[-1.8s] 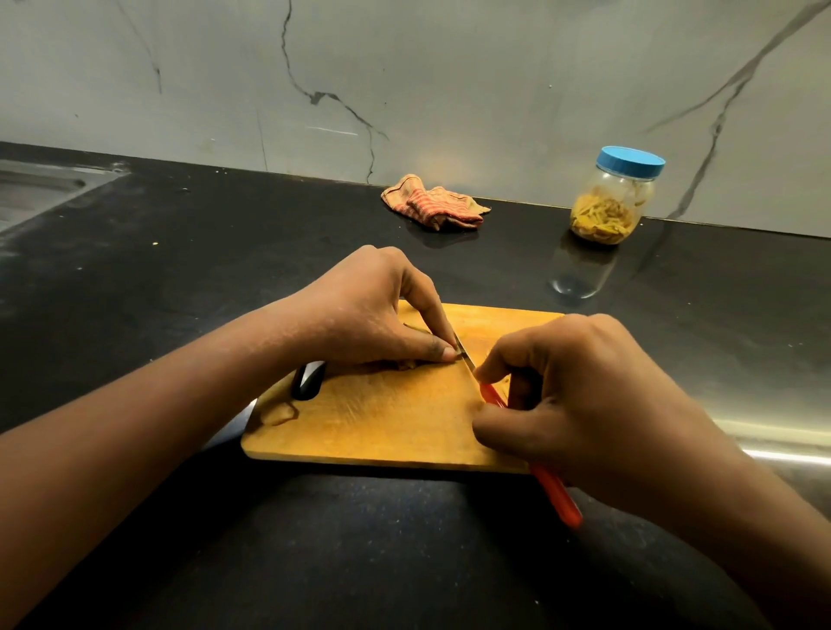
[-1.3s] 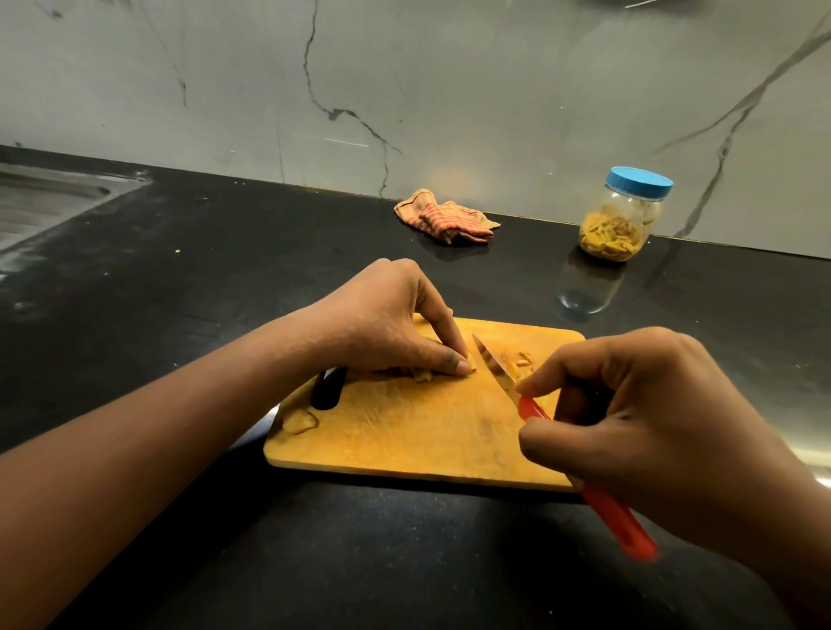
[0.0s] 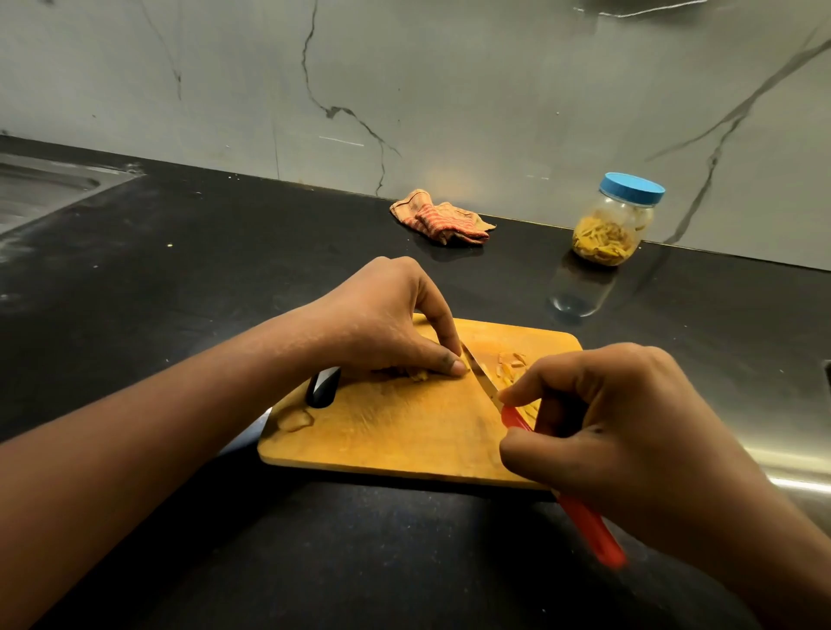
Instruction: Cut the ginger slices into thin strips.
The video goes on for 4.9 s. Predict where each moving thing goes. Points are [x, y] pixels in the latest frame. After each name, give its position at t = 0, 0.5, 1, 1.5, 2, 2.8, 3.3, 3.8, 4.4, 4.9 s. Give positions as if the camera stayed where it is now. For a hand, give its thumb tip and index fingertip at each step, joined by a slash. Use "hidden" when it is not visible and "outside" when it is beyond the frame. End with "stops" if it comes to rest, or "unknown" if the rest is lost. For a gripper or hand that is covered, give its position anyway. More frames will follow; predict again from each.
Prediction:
red-handled knife: [519, 423] [506, 414] [523, 426] [509, 429] [504, 418] [503, 422] [496, 418] [508, 430] [506, 429] [515, 420]
right hand: [501, 460]/[490, 422] [471, 420]/[466, 385] [498, 446]/[494, 409] [483, 451]/[473, 414] [466, 422]/[461, 382] [479, 444]/[469, 409] [464, 428]/[457, 390] [477, 450]/[473, 413] [471, 445]/[469, 406] [490, 444]/[486, 409]

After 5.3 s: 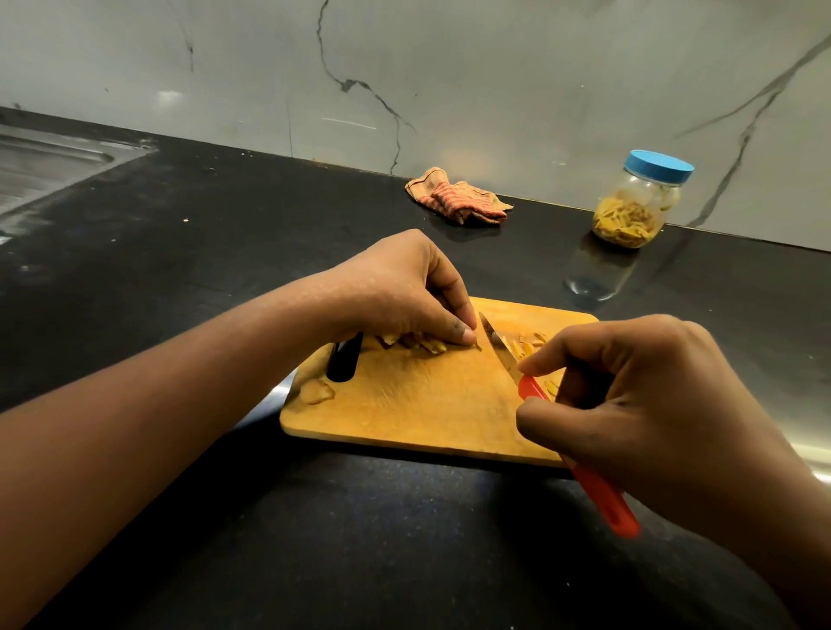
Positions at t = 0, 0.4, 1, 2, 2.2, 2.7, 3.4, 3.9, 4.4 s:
red-handled knife: [538, 396] [527, 403] [531, 399] [480, 480] [419, 487] [412, 493] [549, 375] [544, 393] [564, 411]
ginger slice: [478, 343] [478, 343] [479, 344] [437, 390] [385, 392] [350, 400] stops
ginger slice: hidden hidden hidden hidden hidden hidden [429, 314] [435, 295] [473, 358]
left hand: [475, 335]/[475, 327] [477, 335]/[477, 327] [476, 335]/[475, 329] [464, 315]/[470, 308] [466, 309]/[466, 305] [450, 297]/[454, 294] [434, 320]/[457, 310] [435, 300]/[456, 290] [485, 349]/[496, 339]
right hand: [516, 421]/[509, 388] [505, 431]/[498, 395] [511, 429]/[502, 390] [454, 530]/[460, 484] [383, 544]/[385, 477] [392, 551]/[382, 499] [539, 405]/[530, 365] [530, 413]/[525, 381] [547, 438]/[541, 396]

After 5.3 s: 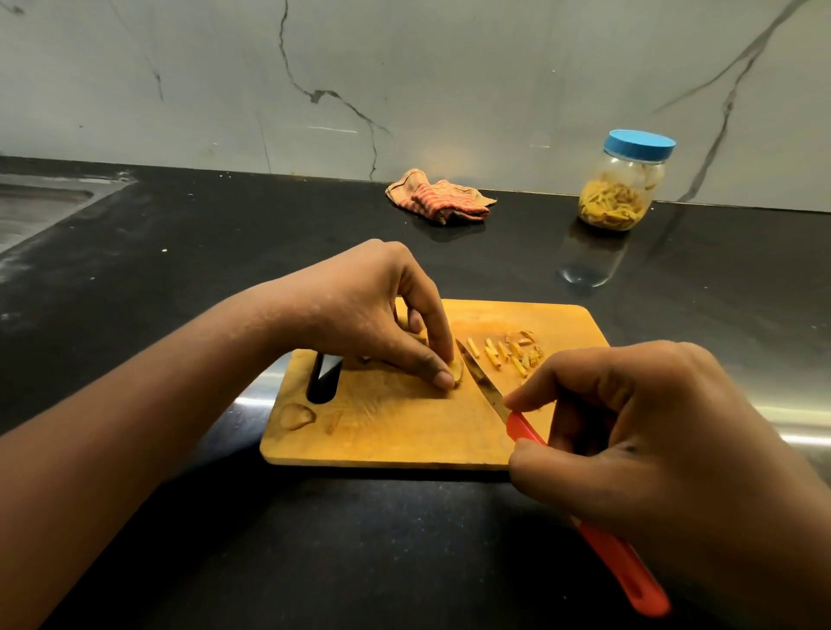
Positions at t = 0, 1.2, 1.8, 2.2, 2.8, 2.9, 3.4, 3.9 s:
red-handled knife: [527, 434] [551, 432] [509, 436] [497, 436] [503, 440] [501, 439] [497, 438] [518, 436]
right hand: [512, 482]/[497, 432] [534, 482]/[520, 439] [488, 493]/[475, 445] [472, 475]/[452, 426] [487, 477]/[481, 464] [485, 473]/[475, 455] [478, 472]/[466, 443] [505, 485]/[484, 443]

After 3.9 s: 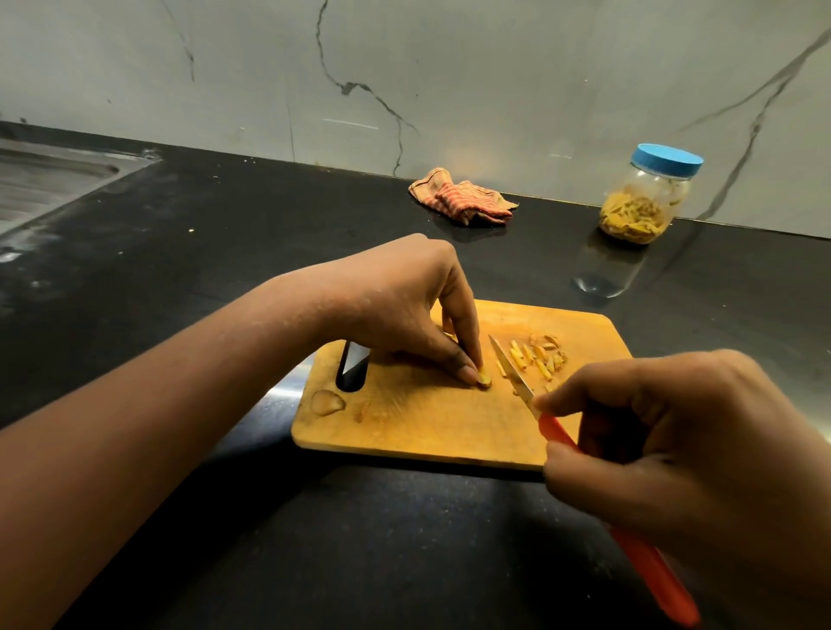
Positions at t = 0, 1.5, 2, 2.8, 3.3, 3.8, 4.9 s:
red-handled knife: [557, 435] [543, 454] [533, 448] [540, 448] [520, 439] [542, 456] [510, 436]
right hand: [544, 482]/[520, 440] [525, 508]/[503, 471] [519, 489]/[492, 454] [530, 496]/[510, 457] [499, 475]/[487, 443] [525, 500]/[516, 468] [487, 457]/[464, 416]

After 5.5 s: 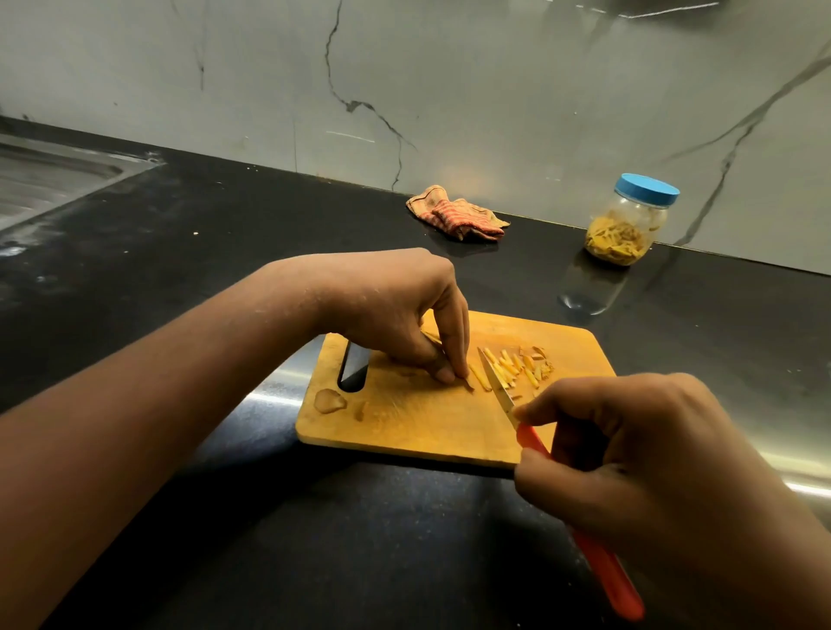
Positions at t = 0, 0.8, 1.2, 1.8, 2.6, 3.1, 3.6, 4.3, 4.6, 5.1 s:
red-handled knife: [534, 443] [507, 447] [506, 434] [519, 454] [556, 412] [522, 465] [587, 418] [599, 430] [589, 434] [566, 420]
small ginger peel scrap: [515, 397] [515, 397] [515, 397] [515, 397] [515, 397] [515, 397] [515, 397] [526, 382] [460, 393] [385, 412]
left hand: [458, 376]/[477, 379] [454, 378]/[470, 379] [452, 379]/[468, 382] [449, 374]/[465, 376] [456, 341]/[466, 337] [459, 330]/[470, 318] [468, 332]/[473, 323] [524, 383]/[547, 377] [467, 395]/[483, 397] [441, 360]/[450, 352]
right hand: [516, 483]/[497, 448] [490, 482]/[475, 449] [489, 461]/[474, 429] [495, 488]/[485, 454] [538, 444]/[530, 408] [504, 504]/[492, 466] [573, 471]/[563, 417] [588, 467]/[574, 419] [579, 467]/[566, 418] [553, 448]/[544, 407]

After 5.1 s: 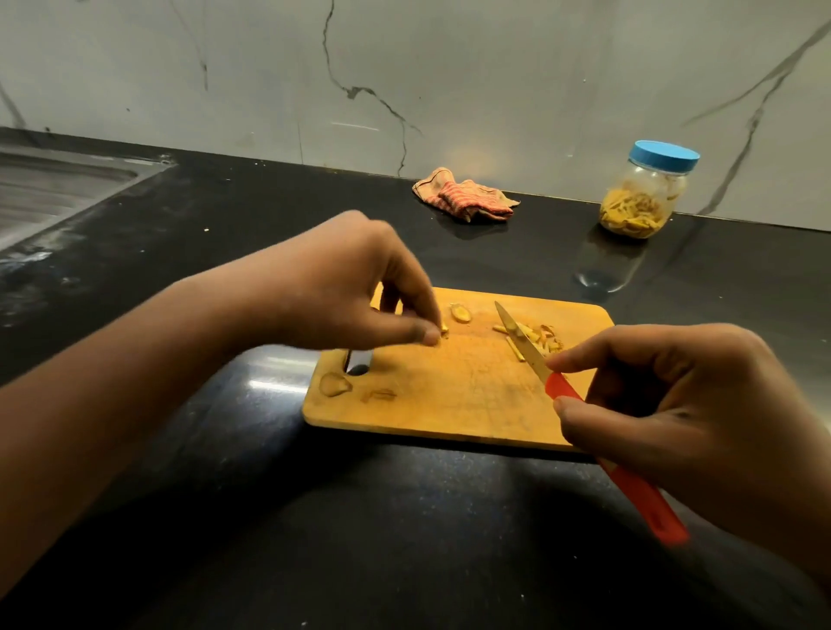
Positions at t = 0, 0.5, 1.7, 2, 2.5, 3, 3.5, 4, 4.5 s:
red-handled knife: [565, 394] [550, 368] [525, 409] [512, 400] [539, 429] [520, 411] [514, 404] [527, 422] [521, 406]
ginger slice: [461, 313] [474, 315] [478, 353] stops
left hand: [441, 339]/[451, 332] [484, 311]/[479, 300] [479, 353]/[492, 346] [478, 354]/[489, 349] [479, 351]/[485, 344] [475, 354]/[490, 345] [476, 352]/[490, 346] [472, 350]/[483, 343] [467, 351]/[483, 346]
right hand: [551, 421]/[543, 382] [542, 388]/[532, 355] [502, 441]/[493, 407] [481, 411]/[466, 376] [518, 463]/[508, 432] [499, 441]/[484, 407] [486, 416]/[466, 387] [515, 453]/[493, 430] [496, 437]/[481, 406]

